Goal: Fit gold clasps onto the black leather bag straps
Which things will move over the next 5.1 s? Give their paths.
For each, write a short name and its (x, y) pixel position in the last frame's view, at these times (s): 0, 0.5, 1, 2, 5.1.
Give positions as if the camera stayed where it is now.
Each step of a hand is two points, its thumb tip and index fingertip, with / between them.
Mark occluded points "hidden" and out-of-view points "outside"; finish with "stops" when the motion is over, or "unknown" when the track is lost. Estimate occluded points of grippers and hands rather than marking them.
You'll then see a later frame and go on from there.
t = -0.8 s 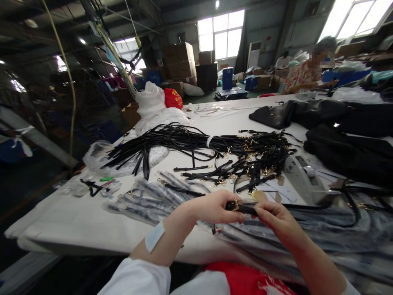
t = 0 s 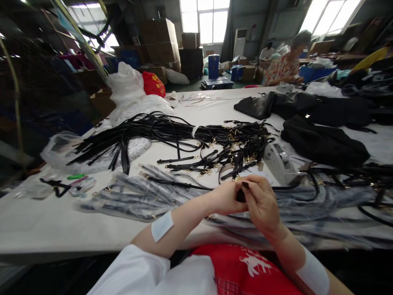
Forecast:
long black leather strap: (276, 189) (285, 181) (293, 183) (287, 185) (262, 189)
short black strap with gold clasp: (238, 195) (235, 187) (233, 185) (230, 185) (212, 188)
left hand: (250, 207)/(249, 200) (245, 188)/(243, 197) (242, 187)/(239, 194) (246, 192)/(243, 190) (235, 196)/(234, 192)
right hand: (246, 188)/(238, 184) (260, 181)/(258, 180) (270, 179)/(264, 178) (279, 185)/(266, 176) (258, 190)/(252, 197)

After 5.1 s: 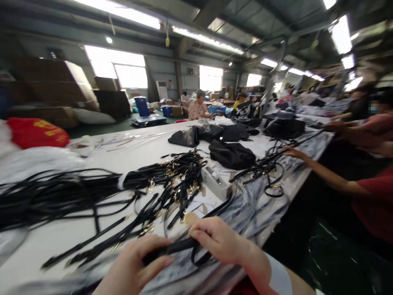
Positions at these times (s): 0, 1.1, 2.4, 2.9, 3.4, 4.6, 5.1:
long black leather strap: (206, 220) (216, 213) (186, 240) stops
short black strap with gold clasp: (157, 253) (191, 237) outside stops
long black leather strap: hidden hidden hidden hidden (98, 196) (190, 213) (204, 232)
left hand: (174, 257)/(174, 249) (189, 252)/(190, 239) outside (138, 211)/(139, 201) (132, 207)/(128, 203) (90, 270)/(87, 283) (189, 254)/(190, 266)
right hand: (192, 234)/(190, 245) (187, 242)/(198, 254) (190, 217)/(192, 215) (192, 219)/(194, 218) (189, 220)/(191, 220) unknown

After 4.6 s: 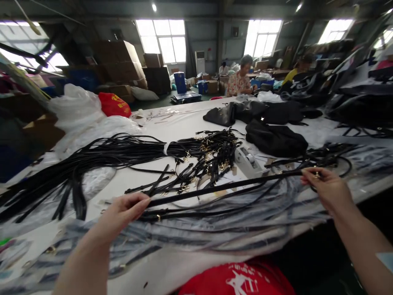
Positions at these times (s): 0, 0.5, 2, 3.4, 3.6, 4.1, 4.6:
long black leather strap: (224, 185) (235, 206) (225, 206) (220, 197) (222, 196) (223, 201) (242, 200)
short black strap with gold clasp: hidden hidden (177, 228) hidden (172, 229) (202, 206) (218, 208)
left hand: (152, 201)/(151, 209) (219, 218)/(218, 226) (169, 219)/(178, 213) unknown

